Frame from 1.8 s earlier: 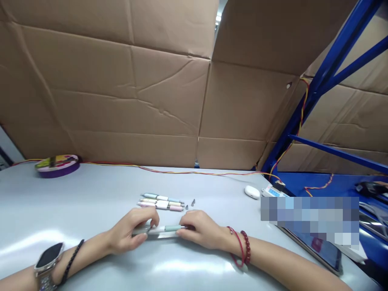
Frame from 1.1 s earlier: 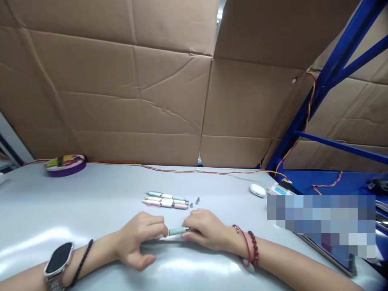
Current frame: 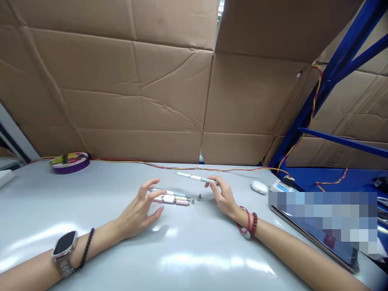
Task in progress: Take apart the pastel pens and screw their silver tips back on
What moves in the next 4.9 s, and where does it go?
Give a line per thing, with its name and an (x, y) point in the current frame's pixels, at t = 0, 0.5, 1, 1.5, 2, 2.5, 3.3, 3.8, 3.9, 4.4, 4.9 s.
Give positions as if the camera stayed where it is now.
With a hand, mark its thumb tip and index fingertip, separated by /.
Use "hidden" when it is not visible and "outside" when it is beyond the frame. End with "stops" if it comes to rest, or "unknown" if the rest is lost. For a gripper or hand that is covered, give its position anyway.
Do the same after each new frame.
green and white pen: (196, 178) (189, 186) (185, 194) stops
pink and white pen: (169, 201) (169, 201) (167, 207) (160, 200) (164, 206) (164, 206) (164, 219) (164, 223) (165, 223) (162, 222) (163, 219)
silver pen tip: (193, 202) (193, 202) (193, 202) (191, 198) (189, 203) (188, 206) (188, 217) (190, 223) (191, 224) (188, 221) (190, 216)
left hand: (157, 205)/(165, 194) (161, 205)/(167, 200) (165, 207)/(165, 206) (160, 201)/(164, 196) (163, 207)/(172, 204) (163, 208)/(170, 205) (167, 216)/(165, 222) (168, 222)/(166, 229) (168, 222)/(166, 230) (168, 220)/(166, 229) (168, 218)/(166, 225)
right hand: (209, 183)/(204, 183) (207, 189)/(200, 186) (199, 200)/(192, 197) (197, 196)/(194, 197) (191, 201)/(191, 202) (191, 206)/(191, 208) (189, 220)/(190, 221) (188, 227)/(195, 226) (188, 227)/(194, 228) (193, 223)/(188, 225) (184, 231)/(185, 215)

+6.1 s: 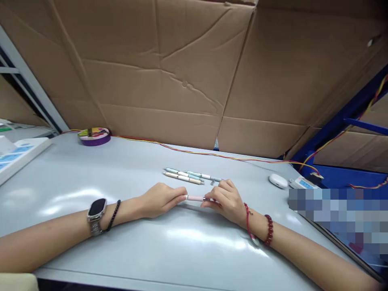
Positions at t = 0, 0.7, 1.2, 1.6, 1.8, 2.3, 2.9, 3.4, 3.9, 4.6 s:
pink and white pen: (184, 197) (184, 198) (184, 197) (184, 198) (184, 198) (184, 200) (192, 193) (183, 206) (185, 203) (191, 204)
silver pen tip: (206, 199) (206, 200) (206, 200) (206, 199) hidden hidden hidden (209, 207) (210, 201) (219, 201)
left hand: (184, 196)/(180, 202) (184, 197)/(181, 202) (185, 197)/(181, 202) (185, 197)/(181, 202) (185, 197)/(181, 202) (184, 198)/(181, 203) (181, 211)/(192, 204) (164, 237)/(181, 219) (162, 240)/(182, 216) (172, 217)/(181, 208)
right hand: (203, 204)/(207, 200) (202, 209)/(201, 197) (202, 203)/(206, 202) (199, 209)/(206, 201) (199, 205)/(209, 203) (198, 208)/(209, 204) (211, 186)/(208, 202) (197, 207)/(203, 222) (199, 202)/(200, 217) (210, 194)/(209, 212)

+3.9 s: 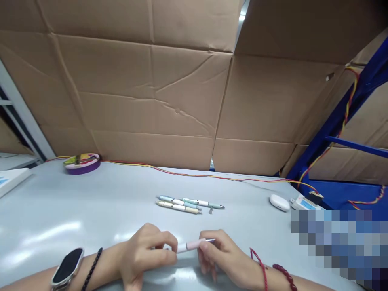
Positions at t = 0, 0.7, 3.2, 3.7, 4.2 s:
pink and white pen: (182, 247) (189, 248) (202, 200) stops
silver pen tip: (211, 240) (221, 239) (223, 206) stops
left hand: outside/(178, 268) (166, 272)/(177, 255) (174, 228)/(187, 221) stops
right hand: (198, 243)/(200, 263) (210, 232)/(211, 254) unknown

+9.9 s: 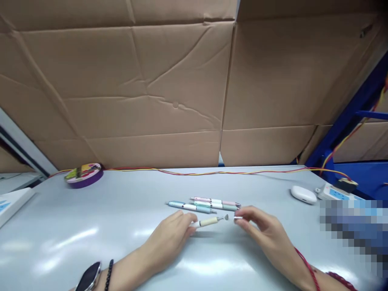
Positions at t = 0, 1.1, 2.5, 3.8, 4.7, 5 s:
cream and white pen: (196, 224) (200, 236) (201, 238) (207, 253) (218, 221) (215, 195)
silver pen tip: (238, 217) (228, 234) (229, 237) hidden (248, 212) (239, 195)
left hand: (191, 224)/(195, 226) (192, 236)/(199, 243) (196, 236)/(200, 244) (207, 253)/(194, 254) (195, 233)/(199, 219) (181, 212)/(185, 201)
right hand: (237, 218)/(235, 218) (230, 237)/(225, 237) (226, 250)/(221, 237) (232, 249)/(246, 264) (244, 215)/(237, 215) (238, 197)/(232, 194)

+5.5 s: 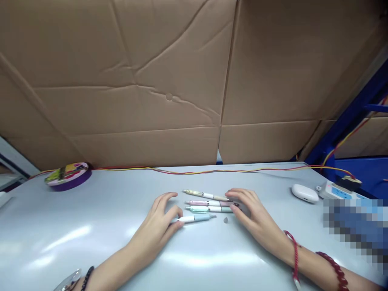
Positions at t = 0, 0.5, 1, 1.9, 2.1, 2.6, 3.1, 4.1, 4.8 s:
blue and white pen: (189, 219) (190, 220) (195, 231) (201, 247) (200, 246) (201, 250) (198, 248) (196, 283) (204, 265)
silver pen tip: (226, 220) (225, 217) (225, 229) (231, 238) (230, 239) hidden hidden hidden (225, 252)
left hand: (178, 219)/(180, 221) (180, 220)/(182, 225) (183, 230)/(185, 235) (192, 244)/(188, 259) (192, 245)/(191, 254) (196, 255)/(195, 250) (194, 248)/(198, 245) (191, 243)/(184, 257) (203, 261)/(197, 257)
right hand: (233, 206)/(225, 200) (231, 220)/(226, 224) (231, 230)/(228, 230) (233, 239)/(236, 248) (231, 237)/(239, 251) (228, 234)/(244, 256) (225, 244)/(240, 260) outside/(233, 287) (217, 259)/(230, 263)

